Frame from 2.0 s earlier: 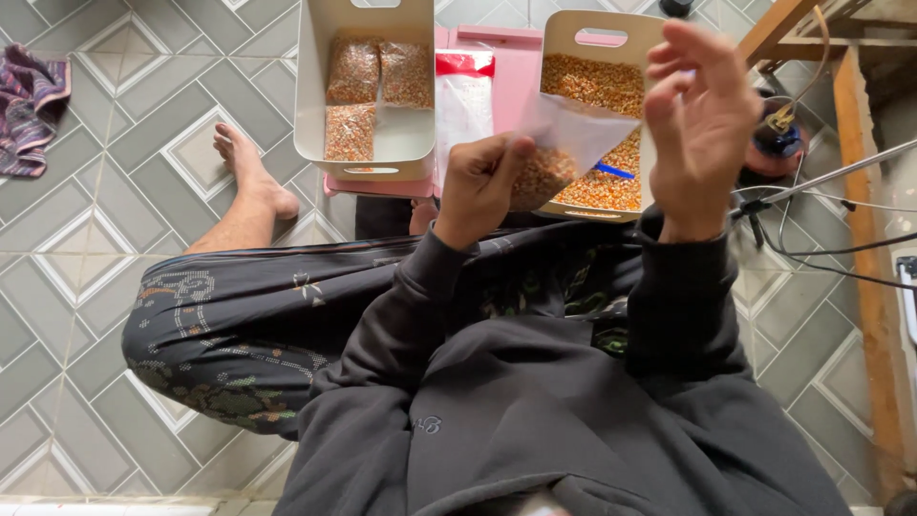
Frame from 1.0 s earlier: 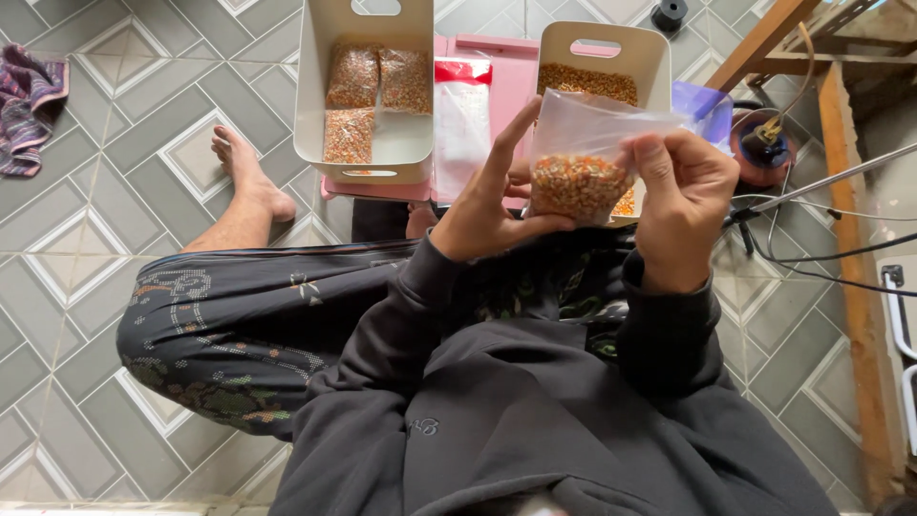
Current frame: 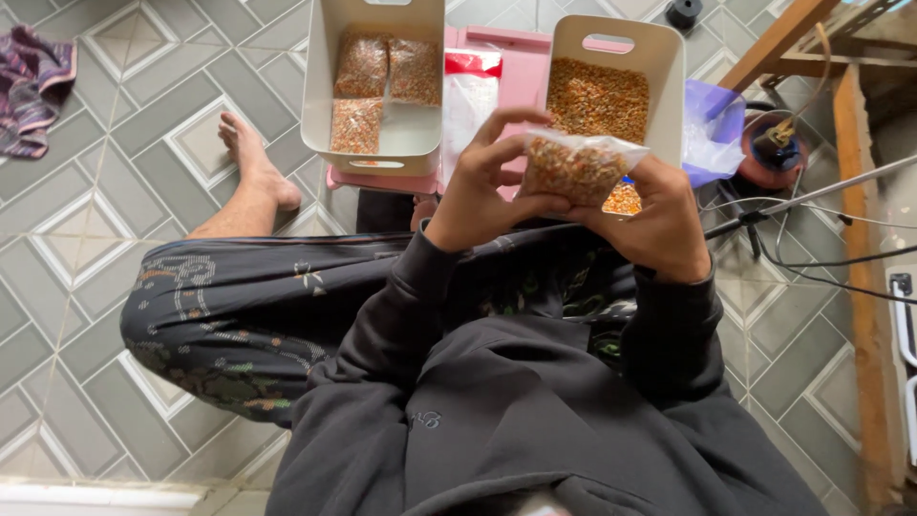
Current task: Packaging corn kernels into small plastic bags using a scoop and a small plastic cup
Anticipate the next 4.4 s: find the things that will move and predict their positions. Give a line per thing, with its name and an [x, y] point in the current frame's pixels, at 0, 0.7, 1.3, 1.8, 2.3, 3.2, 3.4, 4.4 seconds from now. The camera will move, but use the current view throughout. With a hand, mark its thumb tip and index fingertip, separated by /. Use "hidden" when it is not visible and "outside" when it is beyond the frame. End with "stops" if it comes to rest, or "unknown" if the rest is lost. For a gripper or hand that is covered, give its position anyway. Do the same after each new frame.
small clear bag of corn kernels: [576, 166] [400, 88] [411, 133] stops
empty clear plastic bag: hidden hidden hidden [465, 145] [466, 146] [545, 206] [566, 204] [610, 185]
left hand: [567, 205]/[563, 151] [402, 82]/[381, 95] [376, 97]/[384, 78] [439, 91]/[468, 69] [493, 458]/[532, 433] [520, 211]/[502, 202] [357, 209]/[332, 177] [487, 228]/[447, 134]
right hand: [568, 208]/[589, 146] [567, 196]/[568, 176] [565, 215]/[560, 194] [478, 226]/[463, 191] [472, 185]/[469, 177] [589, 183]/[594, 177] [620, 191]/[626, 188] [677, 190]/[686, 187]

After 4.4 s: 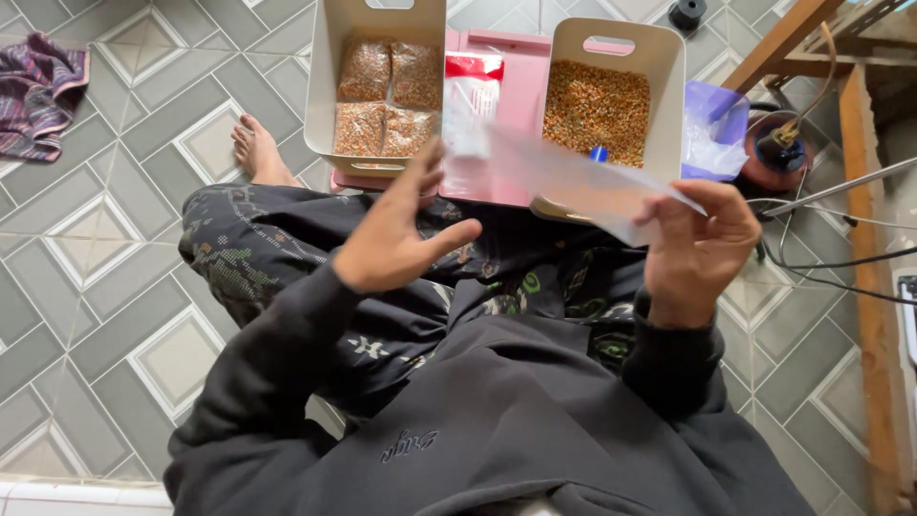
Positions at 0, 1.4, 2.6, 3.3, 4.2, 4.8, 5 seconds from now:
empty clear plastic bag: [587, 186] [519, 205] [513, 191] [518, 224] [513, 236] [500, 202] [491, 199]
left hand: [476, 229]/[438, 136] [536, 208]/[545, 208] [535, 221]/[530, 229] [523, 195]/[517, 229] [525, 190]/[515, 228] [483, 160]/[484, 124] [484, 162]/[498, 149]
right hand: [664, 191]/[674, 189] [543, 204]/[556, 198] [562, 186]/[559, 186] [565, 195]/[550, 210] [554, 191]/[540, 216] [545, 216]/[555, 203] [515, 225]/[524, 192]

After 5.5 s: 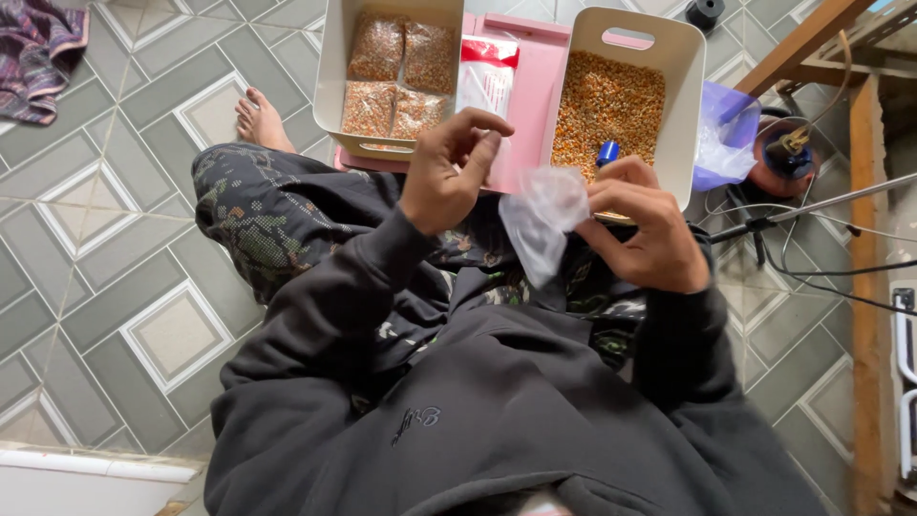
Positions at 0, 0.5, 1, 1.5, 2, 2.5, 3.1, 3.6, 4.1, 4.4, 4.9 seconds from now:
empty clear plastic bag: [545, 218] [669, 327] [626, 287] [574, 237] [632, 106] [618, 108] [596, 131] [605, 128] [598, 140] [592, 150] [586, 141]
left hand: [498, 137]/[511, 129] [593, 313]/[632, 281] [591, 231]/[580, 231] [592, 174]/[572, 176] [606, 178]/[604, 148] [580, 136]/[587, 135] [570, 122]/[580, 115] [581, 152]/[564, 143] [579, 156]/[573, 145] [570, 139]/[559, 154] [561, 150]/[562, 112]
right hand: [569, 221]/[572, 219] [699, 273]/[679, 285] [727, 274]/[703, 275] [617, 245]/[628, 239] [638, 157]/[629, 164] [618, 167]/[601, 174] [584, 164]/[581, 189] [603, 160]/[587, 176] [610, 161]/[590, 194] [591, 178]/[579, 182] [604, 176]/[592, 174]

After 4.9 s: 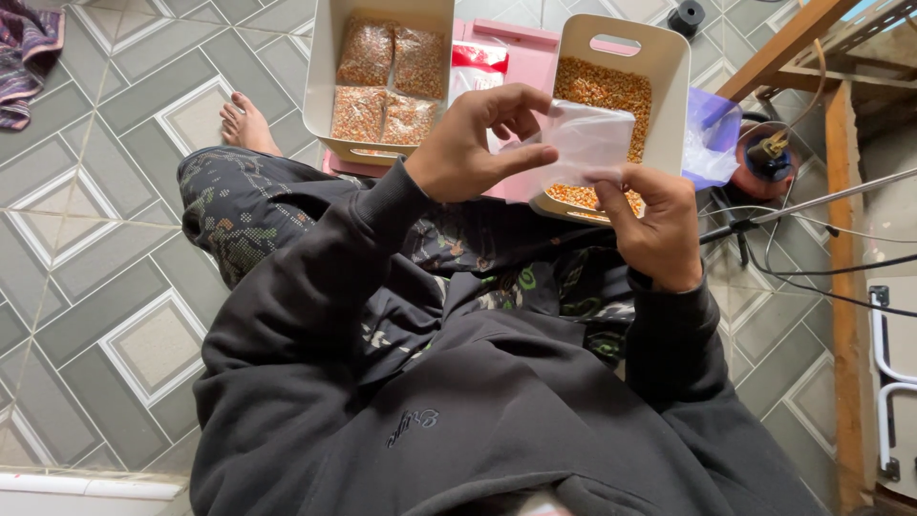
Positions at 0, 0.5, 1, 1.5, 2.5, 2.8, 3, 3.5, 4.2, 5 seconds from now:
empty clear plastic bag: [580, 146] [566, 183] [560, 192] [566, 167] [583, 196] [605, 162] [609, 153] [625, 117] [598, 99] [582, 93]
left hand: [557, 156]/[557, 118] [553, 152]/[575, 129] [559, 153]/[574, 146] [552, 128]/[558, 122] [558, 147]/[571, 142] [586, 184]/[558, 156] [580, 188]/[567, 177] [579, 167]/[549, 135] [555, 136]/[549, 134] [525, 115]/[543, 125]
right hand: [598, 181]/[586, 178] [600, 192]/[589, 198] [598, 200]/[574, 200] [798, 480]/[908, 493] [604, 163]/[618, 149] [634, 136]/[646, 123] [635, 123]/[646, 123] [678, 115]/[684, 116] [618, 128]/[631, 148] [596, 135]/[604, 143]

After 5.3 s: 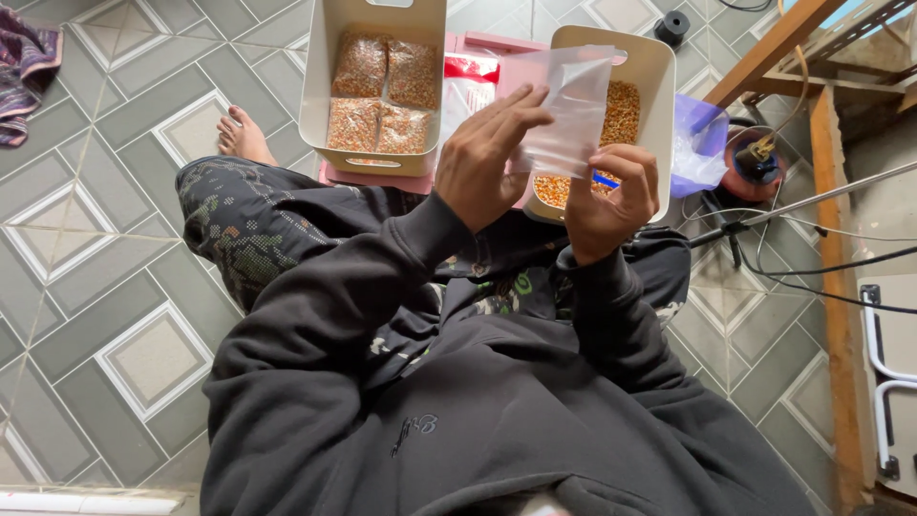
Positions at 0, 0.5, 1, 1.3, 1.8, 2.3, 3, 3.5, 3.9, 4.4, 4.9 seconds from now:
empty clear plastic bag: [559, 109] [555, 202] [552, 211] [557, 205] [561, 208] [564, 198] [560, 198] [582, 196] stops
left hand: [507, 151]/[551, 119] [564, 183]/[569, 147] [562, 172]/[564, 172] [559, 172]/[570, 154] [554, 161]/[567, 166] [554, 153]/[565, 153] [551, 162]/[557, 146] [561, 205]/[566, 163] [557, 240]/[572, 179] [546, 229]/[567, 174] [558, 212]/[555, 124]
right hand: [588, 150]/[591, 162] [583, 165]/[593, 185] [589, 170]/[598, 179] [590, 170]/[601, 178] [587, 172]/[595, 175] [590, 175]/[635, 162] [557, 248]/[583, 158] [588, 233]/[600, 189] [579, 247]/[608, 168] [589, 234]/[612, 169] [585, 242]/[618, 174]

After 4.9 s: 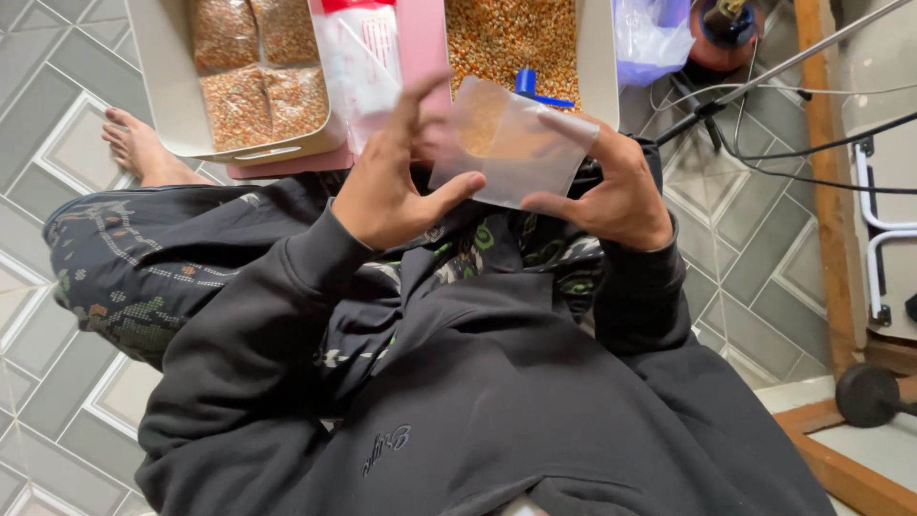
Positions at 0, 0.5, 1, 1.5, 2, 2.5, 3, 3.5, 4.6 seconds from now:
empty clear plastic bag: [512, 148] [494, 208] [491, 206] [465, 159] outside [512, 37] [501, 43] [499, 25] [500, 28]
blue plastic scoop: [532, 87] [532, 87] [532, 87] [532, 87] [522, 87] [522, 63] [523, 37] [523, 8] hidden
left hand: [480, 180]/[446, 71] [506, 238]/[521, 140] [516, 226]/[510, 128] [497, 194]/[465, 79] [557, 28]/outside [563, 62]/outside [545, 63]/outside [540, 46]/outside [533, 52]/outside
right hand: [522, 206]/[542, 113] [482, 223]/[482, 162] [459, 229]/[468, 168] [544, 113]/[552, 92] [527, 107]/[523, 47] [531, 14]/outside [543, 6]/[536, 17] outside outside/[528, 7]

